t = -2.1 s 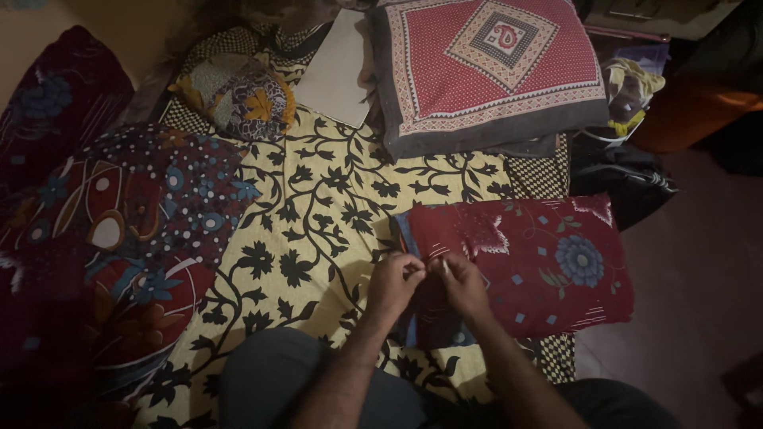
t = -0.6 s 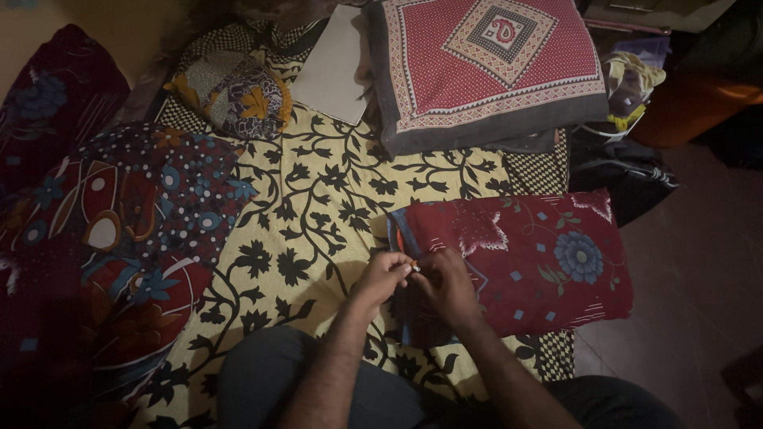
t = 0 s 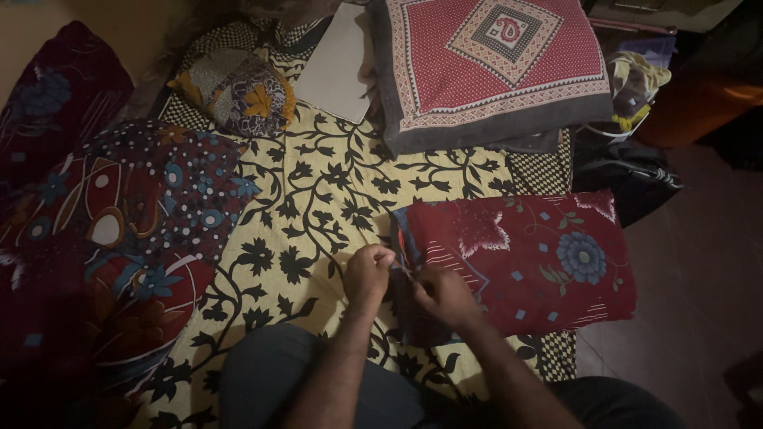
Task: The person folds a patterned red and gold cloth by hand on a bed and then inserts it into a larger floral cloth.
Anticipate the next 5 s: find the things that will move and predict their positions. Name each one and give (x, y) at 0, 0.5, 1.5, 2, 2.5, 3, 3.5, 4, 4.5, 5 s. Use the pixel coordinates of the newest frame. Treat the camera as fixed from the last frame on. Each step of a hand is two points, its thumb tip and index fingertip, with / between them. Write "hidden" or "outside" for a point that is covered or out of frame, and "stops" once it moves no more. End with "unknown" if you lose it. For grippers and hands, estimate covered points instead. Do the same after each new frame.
left hand: (392, 254)/(391, 254) (399, 273)/(398, 271) (416, 267)/(416, 264) (418, 276)/(417, 267) (415, 277)/(418, 271) (418, 275)/(419, 268) (420, 277)/(421, 270) (420, 277)/(420, 271) (417, 275)/(414, 268) (417, 272)/(413, 266)
right hand: (414, 288)/(414, 284) (415, 282)/(414, 281) (422, 273)/(418, 260) (432, 268)/(429, 265) (422, 275)/(427, 231) (421, 272)/(420, 266) (423, 272)/(428, 243) (423, 273)/(431, 263) (419, 277)/(424, 262) (425, 274)/(425, 268)

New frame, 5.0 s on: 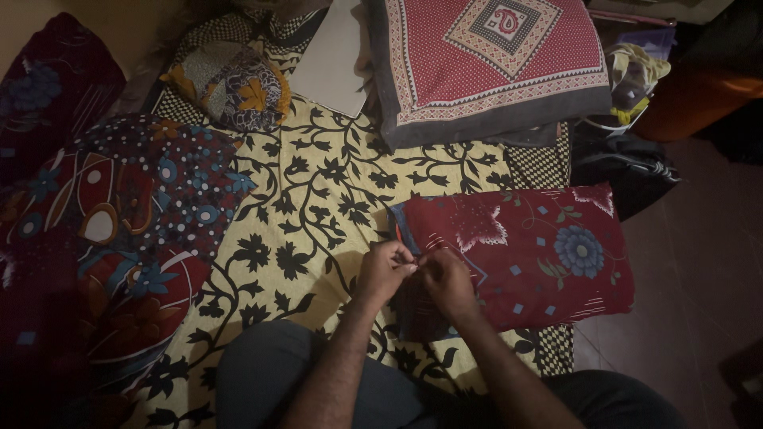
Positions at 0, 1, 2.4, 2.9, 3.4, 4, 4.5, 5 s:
left hand: (415, 268)/(411, 262) (409, 269)/(411, 275) (413, 279)/(416, 279) (407, 268)/(412, 271) (400, 270)/(401, 249) (390, 259)/(387, 252) (397, 262)/(402, 258) (393, 259)/(393, 251)
right hand: (423, 269)/(423, 263) (419, 269)/(418, 267) (417, 276)/(421, 269) (410, 282)/(419, 268) (418, 276)/(421, 270) (419, 289)/(422, 285) (413, 279)/(412, 268) (411, 289)/(408, 274)

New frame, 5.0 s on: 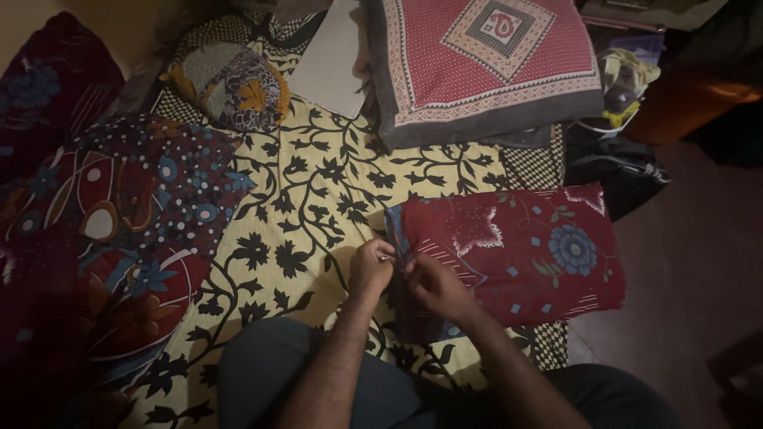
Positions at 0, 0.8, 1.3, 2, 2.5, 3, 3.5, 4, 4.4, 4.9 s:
maroon floral pillow with blue edge: (507, 259) (449, 249) (437, 245) (444, 236) stops
left hand: (392, 256)/(392, 250) (361, 244)/(340, 194) (382, 283)/(368, 231) (368, 225)/(336, 196) (408, 253)/(394, 214) (407, 255)/(395, 215) (406, 253)/(394, 212) (407, 247)/(391, 211) (402, 247)/(390, 213) (416, 239)/(405, 198)
right hand: (411, 286)/(407, 271) (473, 283)/(500, 241) (478, 271)/(505, 245) (543, 224)/(570, 226) (445, 256)/(455, 222) (460, 252)/(472, 219) (501, 234)/(528, 209) (437, 259)/(456, 225) (467, 238)/(483, 206) (497, 231)/(522, 209)

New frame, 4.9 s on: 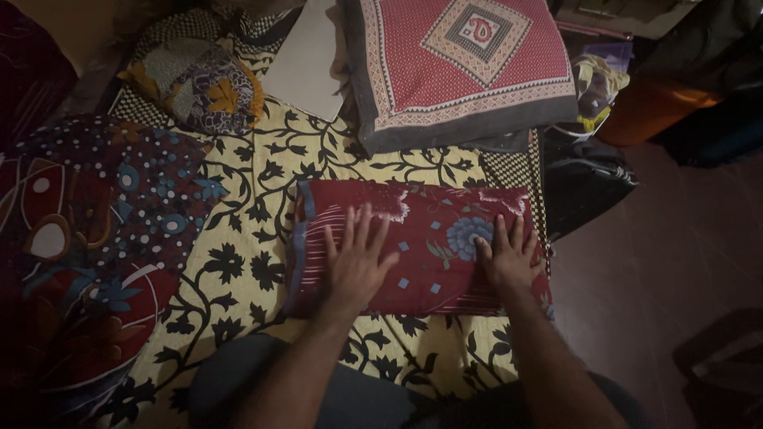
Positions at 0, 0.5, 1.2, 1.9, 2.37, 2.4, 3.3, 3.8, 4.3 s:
maroon floral pillow with blue edge: (418, 249) (418, 249) (418, 249) (418, 259) (415, 274) (409, 278) (385, 273) (427, 144) (418, 235)
left hand: (397, 254)/(384, 212) (414, 265)/(405, 222) (382, 247)/(363, 210) (382, 261)/(373, 225) (316, 257)/(297, 249) (317, 256)/(304, 255) (336, 242)/(308, 237) (375, 237)/(335, 204) (384, 264)/(359, 220)
right hand: (477, 243)/(501, 220) (474, 246)/(499, 221) (475, 246)/(500, 223) (478, 255)/(521, 232) (491, 272)/(520, 267) (488, 276)/(512, 270) (448, 276)/(468, 257) (475, 237)/(493, 219) (456, 260)/(473, 240)

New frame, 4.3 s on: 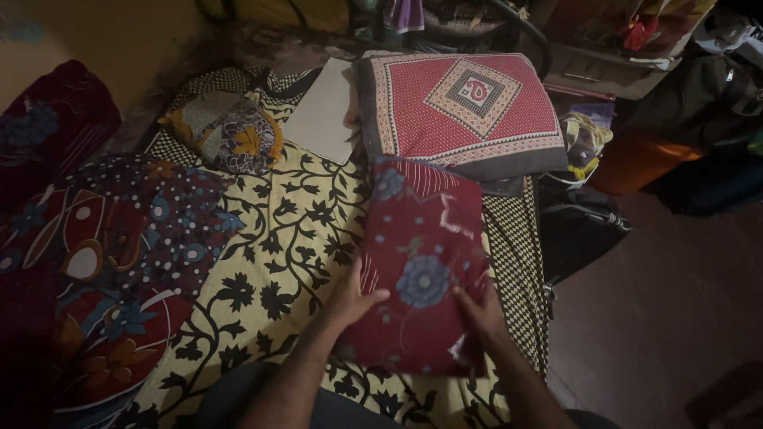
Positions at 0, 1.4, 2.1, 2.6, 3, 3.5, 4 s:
maroon floral pillow with blue edge: (420, 265) (415, 284) (418, 274) stops
left hand: (388, 291)/(365, 250) (381, 278)/(372, 261) (383, 293)/(351, 254) (365, 290)/(363, 269) (385, 308)/(380, 274) (412, 323)/(410, 287) (398, 321)/(397, 287)
right hand: (456, 289)/(472, 271) (449, 291)/(461, 276) (446, 287)/(490, 258) (372, 337)/(376, 296) (415, 319)/(424, 285) (420, 315)/(428, 283) (417, 328)/(423, 293)

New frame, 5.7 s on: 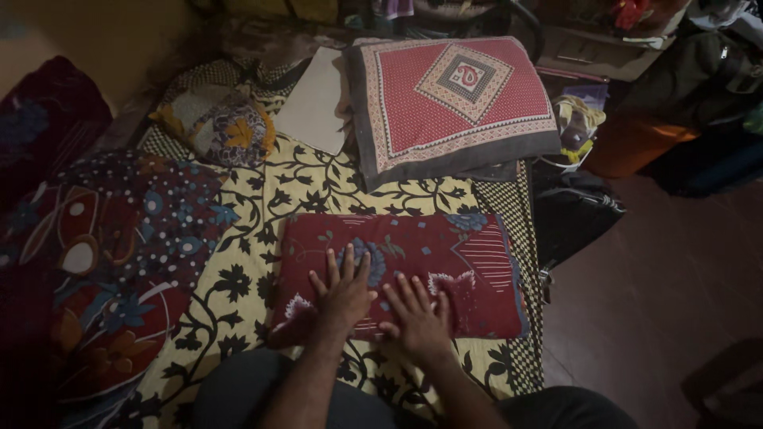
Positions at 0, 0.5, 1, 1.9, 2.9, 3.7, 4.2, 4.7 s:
maroon floral pillow with blue edge: (399, 276) (400, 275) (394, 279) (460, 48) (256, 78) stops
folded maroon floral pillowcase: (21, 336) (21, 336) (21, 336) (21, 336) (21, 336) outside outside (214, 234)
left hand: (378, 294)/(367, 252) (368, 305)/(364, 257) (366, 290)/(360, 253) (387, 251)/(383, 267) (379, 252)/(380, 252) outside outside (94, 395)/(100, 333)
right hand: (379, 320)/(389, 283) (499, 279)/(505, 289) (480, 279)/(484, 271) (557, 144)/(530, 116) (452, 308)/(461, 279) (367, 289)/(372, 264) (317, 269)/(325, 240) (253, 280)/(266, 247)

